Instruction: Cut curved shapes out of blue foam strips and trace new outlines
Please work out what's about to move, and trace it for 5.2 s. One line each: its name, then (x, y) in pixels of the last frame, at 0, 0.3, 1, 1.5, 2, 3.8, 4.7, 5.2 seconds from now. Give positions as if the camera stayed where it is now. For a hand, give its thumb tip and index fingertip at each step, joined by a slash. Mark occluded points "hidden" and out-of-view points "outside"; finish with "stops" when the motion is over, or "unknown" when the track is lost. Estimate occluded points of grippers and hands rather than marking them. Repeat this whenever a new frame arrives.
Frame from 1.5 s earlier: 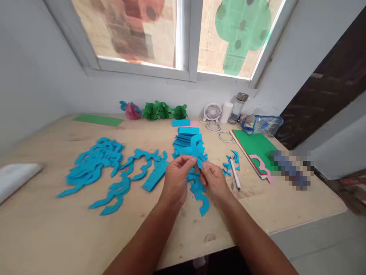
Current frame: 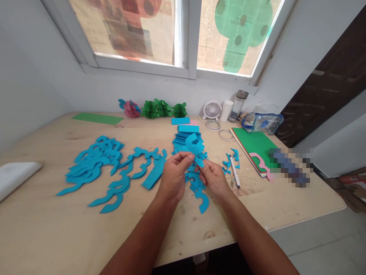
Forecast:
small dark scissors: (201, 168) (201, 167) (201, 166) (201, 165) (212, 158) (211, 156) (209, 158) (204, 159)
wavy blue foam piece: (194, 150) (194, 150) (193, 151) (192, 152) (192, 159) hidden hidden hidden
blue foam strip: (154, 173) (154, 173) (154, 173) (154, 173) (154, 173) (176, 186) (172, 163) (193, 156)
left hand: (196, 156)/(193, 158) (197, 156)/(193, 158) (200, 157)/(195, 159) (200, 157)/(196, 160) (197, 157)/(193, 158) (179, 180)/(173, 176) (168, 170)/(170, 166) (189, 155)/(185, 154)
right hand: (200, 160)/(196, 173) (201, 160)/(200, 175) (202, 160)/(200, 174) (203, 159)/(204, 175) (203, 160)/(206, 164) (203, 160)/(204, 163) (202, 161)/(202, 164) (195, 163)/(197, 166)

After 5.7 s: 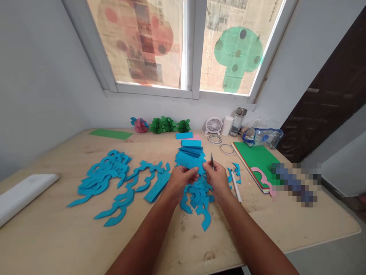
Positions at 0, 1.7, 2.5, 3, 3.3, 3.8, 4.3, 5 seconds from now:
small dark scissors: (212, 161) (198, 175) stops
blue foam strip: (190, 161) hidden (182, 162) stops
right hand: (204, 163)/(205, 167) (199, 167)/(198, 185) (198, 167)/(196, 182) stops

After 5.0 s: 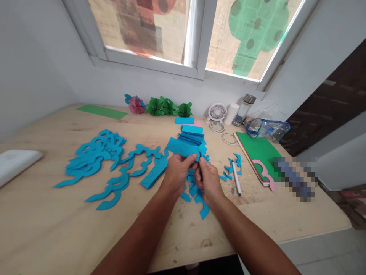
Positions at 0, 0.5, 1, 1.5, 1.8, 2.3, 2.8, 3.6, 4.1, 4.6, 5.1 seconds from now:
left hand: (199, 155)/(194, 167) (198, 154)/(193, 165) (199, 156)/(192, 164) (199, 157)/(190, 165) (197, 156)/(190, 164) (196, 157)/(188, 164) (196, 157)/(186, 166) (196, 159)/(188, 168) (196, 156)/(192, 160) stops

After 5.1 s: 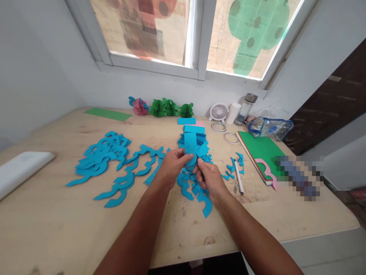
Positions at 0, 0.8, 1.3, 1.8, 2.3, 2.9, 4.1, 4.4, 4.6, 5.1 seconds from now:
small dark scissors: (199, 167) (199, 167) (199, 167) (198, 167) (197, 168) (197, 167) (210, 163) (211, 169) (210, 168) (210, 172)
blue foam strip: (190, 147) (193, 147) (193, 148) (193, 150) (194, 152) (194, 153) (200, 159) (198, 157) (194, 154) (194, 154)
left hand: (198, 156)/(192, 161) (199, 157)/(192, 161) (196, 157)/(189, 161) (194, 159)/(188, 164) (193, 162)/(189, 165) (195, 161)/(188, 164) (206, 166)/(198, 168) (199, 160)/(193, 163) (195, 156)/(191, 158) (197, 157)/(190, 160)
right hand: (197, 158)/(195, 172) (198, 158)/(195, 172) (197, 158)/(194, 172) (195, 159)/(194, 174) (194, 161)/(194, 176) (194, 161)/(195, 175) (201, 161)/(205, 165) (205, 156)/(206, 168) (207, 154)/(206, 170) (205, 157)/(203, 172)

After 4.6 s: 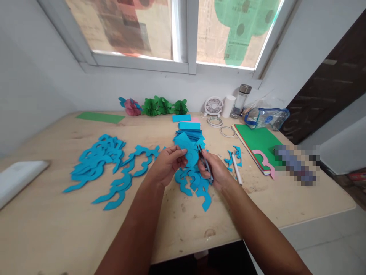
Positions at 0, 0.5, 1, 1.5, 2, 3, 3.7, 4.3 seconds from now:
small dark scissors: (205, 163) (205, 167) (205, 170) stops
left hand: (189, 152)/(185, 154) (191, 153)/(185, 156) (191, 156)/(184, 160) (193, 155)/(188, 159) (195, 152)/(188, 159) (197, 149)/(192, 160) (197, 149)/(192, 159) (196, 151)/(188, 159)
right hand: (201, 149)/(202, 165) (199, 153)/(199, 167) (198, 158)/(200, 172) (199, 157)/(201, 170) (199, 153)/(200, 168) (199, 151)/(199, 168) (198, 152)/(199, 169) (196, 152)/(200, 167)

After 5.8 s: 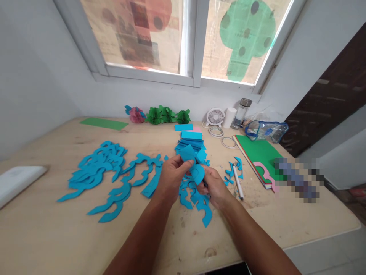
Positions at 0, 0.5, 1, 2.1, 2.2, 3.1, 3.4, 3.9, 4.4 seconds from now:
small dark scissors: (204, 183) (204, 182) (204, 182) (200, 173) (200, 173) (200, 176) stops
blue foam strip: (193, 163) (193, 164) (193, 164) (191, 167) (191, 167) (189, 171) stops
left hand: (195, 161)/(192, 166) (196, 162)/(192, 166) (195, 161)/(192, 165) (195, 163)/(194, 164) (195, 163)/(193, 164) (194, 167)/(192, 169) stops

